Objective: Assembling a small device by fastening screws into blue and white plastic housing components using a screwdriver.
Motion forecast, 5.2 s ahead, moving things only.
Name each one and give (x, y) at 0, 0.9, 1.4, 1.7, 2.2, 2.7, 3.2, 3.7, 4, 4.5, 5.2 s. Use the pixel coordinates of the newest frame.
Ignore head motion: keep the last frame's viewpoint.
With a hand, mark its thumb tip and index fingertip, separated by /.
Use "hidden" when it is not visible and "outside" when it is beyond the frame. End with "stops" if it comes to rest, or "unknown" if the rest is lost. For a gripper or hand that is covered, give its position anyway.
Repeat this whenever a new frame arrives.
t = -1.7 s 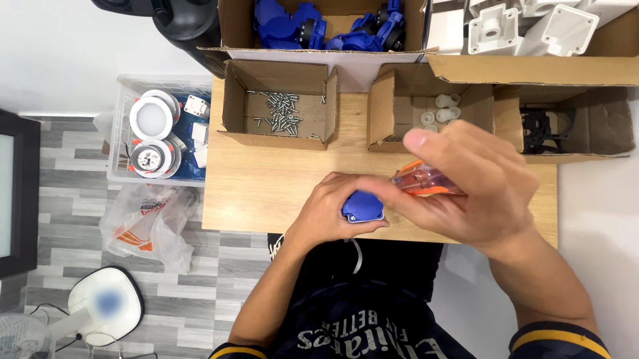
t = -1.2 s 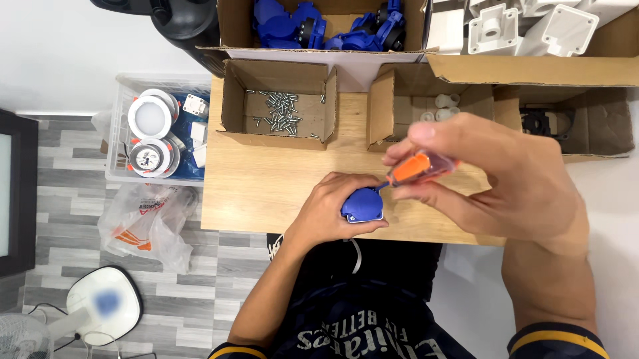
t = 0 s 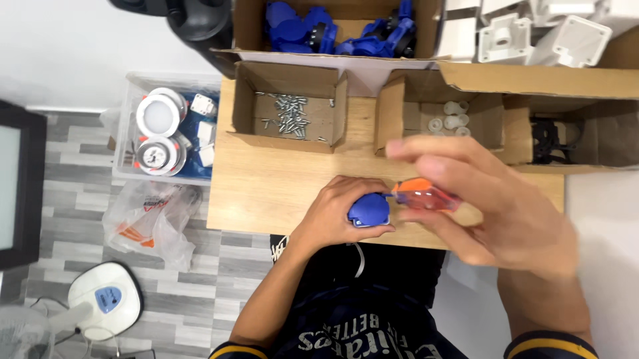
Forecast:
orange-handled screwdriver: (423, 193) (458, 205) (476, 204) (485, 208) (472, 193) (494, 197) (486, 218) (547, 219) (500, 214) (500, 206) (545, 192)
metal screwdriver shaft: (387, 194) (398, 193) (401, 193) (404, 190) (399, 181) (407, 188) (392, 190) (430, 192) (393, 209) (377, 216) (337, 200)
left hand: (393, 232)/(389, 191) (401, 222)/(385, 189) (398, 210)/(380, 185) (398, 211)/(380, 183) (398, 203)/(377, 178) (399, 206)/(376, 182) (396, 212)/(373, 186) (395, 217)/(375, 183) (363, 215)/(362, 196) (335, 213)/(347, 214) (267, 211)/(289, 207)
right hand: (416, 209)/(418, 178) (481, 179)/(437, 190) (426, 205)/(457, 191) (446, 212)/(470, 179) (476, 198)/(418, 186) (479, 202)/(445, 191) (435, 223)/(431, 199) (551, 217)/(509, 205) (468, 221)/(461, 191) (464, 218)/(538, 181) (530, 201)/(574, 179)

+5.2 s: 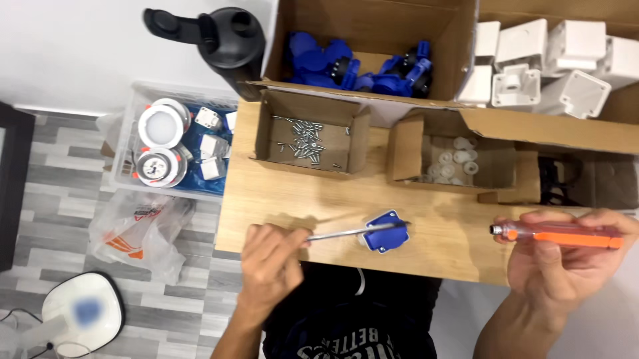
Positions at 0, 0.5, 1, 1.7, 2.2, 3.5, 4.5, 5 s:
orange-handled screwdriver: (559, 235) (489, 234) (484, 239) (479, 265) (556, 222) (442, 158) (527, 240) (527, 256)
metal screwdriver shaft: (357, 230) (376, 238) (380, 242) (388, 266) (403, 186) (364, 144) (414, 232) (416, 244)
small silver screw: hidden hidden hidden hidden hidden (336, 148) (361, 232) (365, 242)
left hand: (287, 238)/(311, 235) (303, 234)/(330, 239) (316, 237)/(336, 241) (339, 258)/(352, 264) (334, 232)/(312, 206) (348, 239)/(339, 218) (363, 239)/(368, 226) (362, 245)/(368, 237)
right hand: (546, 243)/(586, 225) (477, 245)/(512, 224) (466, 253)/(498, 233) (452, 287)/(483, 255) (545, 232)/(616, 192) (434, 160)/(468, 134) (538, 242)/(569, 221) (534, 264)/(567, 243)

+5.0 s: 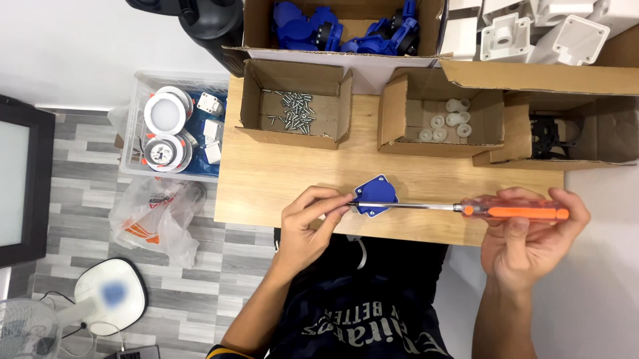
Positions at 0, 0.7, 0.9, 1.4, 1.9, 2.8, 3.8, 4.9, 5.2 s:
orange-handled screwdriver: (513, 209) (517, 239) (542, 252) (600, 240) (539, 195) (451, 188) (450, 177) (442, 191) (443, 194)
metal screwdriver shaft: (403, 205) (404, 236) (417, 252) (454, 223) (447, 193) hidden (407, 194) hidden hidden
blue and white socket housing: (374, 195) (374, 195) (374, 195) (374, 195) (374, 210) (372, 211) stops
small silver screw: (349, 203) (357, 234) (367, 253) (401, 219) (419, 193) hidden hidden hidden hidden
left hand: (346, 206)/(351, 197) (357, 233)/(361, 234) (370, 253)/(376, 247) (374, 222)/(394, 183) (403, 239)/(399, 186) (400, 238)/(394, 192) (399, 239)/(393, 192) (398, 239)/(393, 193) (397, 239)/(388, 194)
right hand: (519, 216)/(554, 194) (515, 248)/(562, 238) (539, 264)/(596, 252) (604, 255)/(581, 217) (517, 202)/(599, 163) (410, 198)/(437, 142) (426, 173)/(430, 135) (401, 200)/(418, 150) (377, 189)/(416, 152)

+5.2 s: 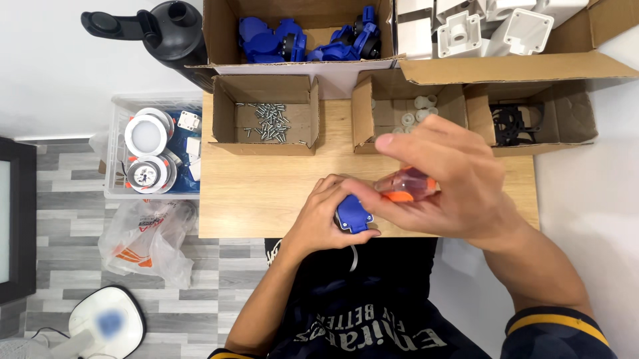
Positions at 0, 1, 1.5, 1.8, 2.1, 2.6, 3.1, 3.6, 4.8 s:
orange-handled screwdriver: (405, 186) (408, 186) (399, 193) (407, 194) (401, 196) (400, 200) (402, 197) (400, 206) (404, 196)
right hand: (345, 188)/(376, 149) (354, 191)/(376, 146) (409, 209)/(378, 170) (372, 207)/(383, 158) (347, 187)/(378, 158) (424, 201)/(389, 185) (350, 193)/(376, 153) (430, 207)/(381, 191) (410, 201)/(380, 169)

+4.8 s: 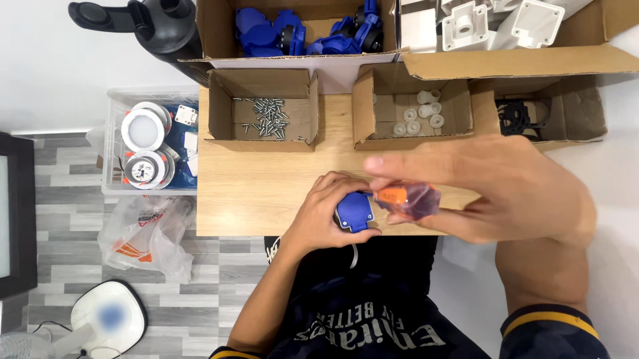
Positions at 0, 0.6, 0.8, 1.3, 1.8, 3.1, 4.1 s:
orange-handled screwdriver: (405, 197) (406, 191) (400, 190) (403, 199) (405, 184) (397, 183) (383, 181)
metal screwdriver shaft: hidden hidden hidden hidden hidden (481, 201) (464, 185)
blue and white socket housing: (353, 210) (352, 214) (353, 212) (354, 211) (358, 213) (356, 214) (315, 207)
left hand: (380, 235)/(369, 190) (380, 234)/(370, 190) (380, 236)/(370, 189) (379, 234)/(370, 190) (388, 228)/(366, 188) (370, 238)/(350, 195) (333, 245)/(324, 173)
right hand: (411, 202)/(381, 169) (353, 191)/(374, 151) (347, 211)/(373, 155) (430, 191)/(380, 183) (372, 203)/(391, 153) (393, 193)/(394, 172) (384, 185)/(389, 168)

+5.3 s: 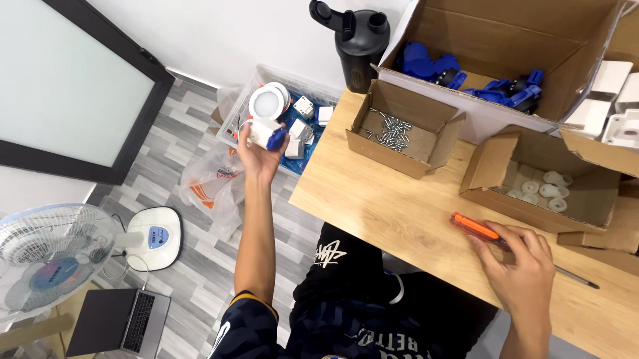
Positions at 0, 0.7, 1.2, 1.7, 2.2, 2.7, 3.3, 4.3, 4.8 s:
blue socket cover with black core: hidden hidden hidden hidden hidden (561, 94) (430, 218) (439, 235) (443, 234)
left hand: (249, 123)/(264, 118) (265, 110)/(272, 111) (435, 41)/(437, 19) (431, 95)/(449, 56) (442, 94)/(460, 82) (570, 154)/(609, 65) (430, 244)/(441, 189) (442, 257)/(452, 225) (444, 258)/(456, 220)
right hand: (474, 237)/(488, 224) (474, 236)/(487, 223) (482, 244)/(491, 228) (482, 246)/(491, 231) (484, 245)/(491, 230) (488, 244)/(500, 226) outside outside (524, 257)/(538, 250)

